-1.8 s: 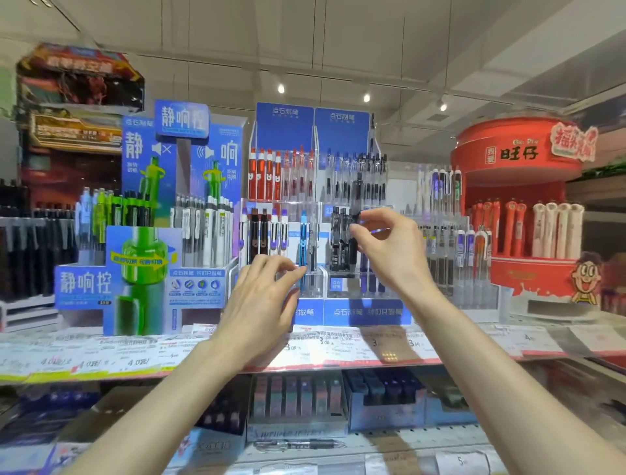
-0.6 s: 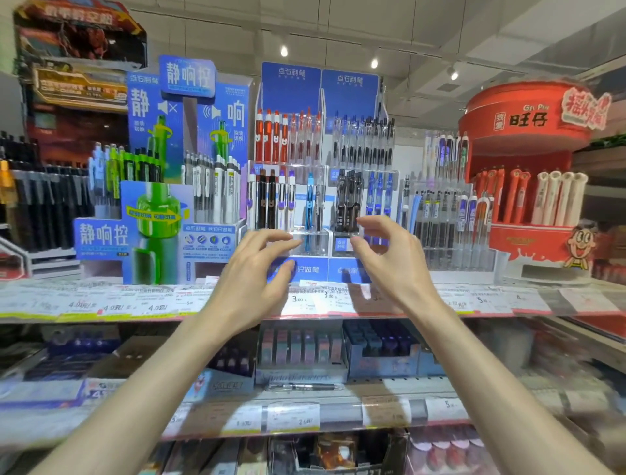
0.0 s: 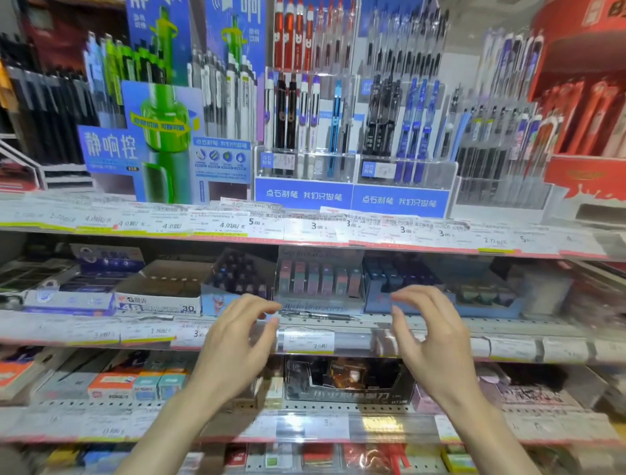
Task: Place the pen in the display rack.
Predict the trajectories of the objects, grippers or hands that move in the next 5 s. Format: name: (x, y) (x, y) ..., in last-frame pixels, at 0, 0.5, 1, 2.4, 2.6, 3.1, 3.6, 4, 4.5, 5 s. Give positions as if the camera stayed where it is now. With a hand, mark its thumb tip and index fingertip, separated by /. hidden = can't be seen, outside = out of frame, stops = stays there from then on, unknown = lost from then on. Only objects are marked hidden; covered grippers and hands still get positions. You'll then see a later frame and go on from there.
black gel pen: (317, 315) (317, 315) (324, 313) (329, 251) (362, 220) (422, 97) (393, 106) (392, 114) stops
left hand: (276, 320)/(283, 311) (290, 311)/(300, 303) (292, 308)/(303, 299) (313, 240)/(314, 241) (331, 200)/(334, 195) (333, 179)/(337, 150) (328, 182)/(337, 148) stops
right hand: (398, 309)/(395, 298) (352, 308)/(352, 310) (346, 311)/(347, 312) (341, 266)/(338, 251) (358, 229)/(356, 220) (416, 98)/(423, 90) (391, 105)/(397, 103) (396, 117)/(398, 122) (389, 117)/(397, 129) (395, 118)/(402, 137)

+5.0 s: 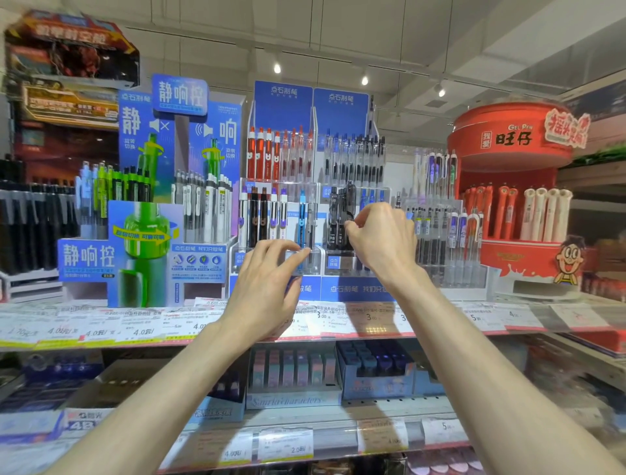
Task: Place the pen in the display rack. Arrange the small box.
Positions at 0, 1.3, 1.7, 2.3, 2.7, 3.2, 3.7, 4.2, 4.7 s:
left hand: (297, 279)/(304, 247) (298, 277)/(304, 246) (285, 297)/(287, 271) outside/(228, 445) outside outside outside outside outside
right hand: (352, 220)/(359, 235) (351, 225)/(352, 190) (356, 267)/(362, 236) outside/(348, 439) outside outside outside outside outside

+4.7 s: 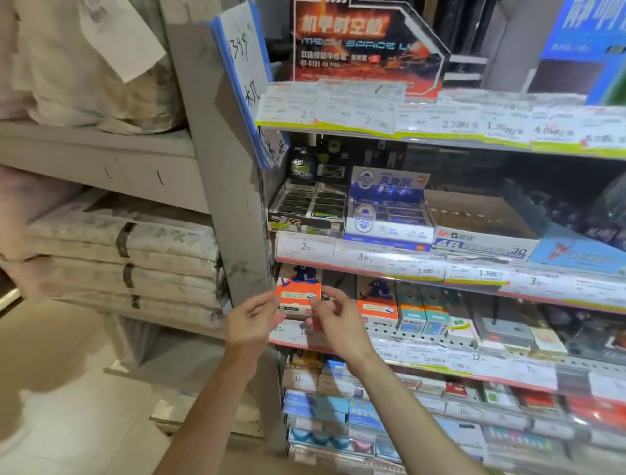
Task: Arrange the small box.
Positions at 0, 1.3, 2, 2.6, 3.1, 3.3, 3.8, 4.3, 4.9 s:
small orange and white box: (299, 289) (379, 300) (380, 301) (371, 298) stops
small gray box with pen picture: (501, 321) (501, 321) (501, 321) (501, 321) (500, 321) (508, 323) (470, 313) (347, 295) (339, 298)
left hand: (279, 303)/(278, 293) (374, 312)/(362, 287) (375, 312)/(361, 292) (488, 320)/(472, 307) (495, 322)/(474, 315) (500, 321)/(488, 329) (457, 309)/(439, 296) (331, 294)/(326, 282) (330, 319)/(320, 295)
right hand: (314, 297)/(317, 288) (398, 319)/(407, 301) (403, 312)/(408, 304) (530, 330)/(530, 328) (528, 325)/(526, 326) (532, 324)/(530, 326) (501, 318)/(495, 314) (368, 296)/(366, 294) (376, 312)/(378, 299)

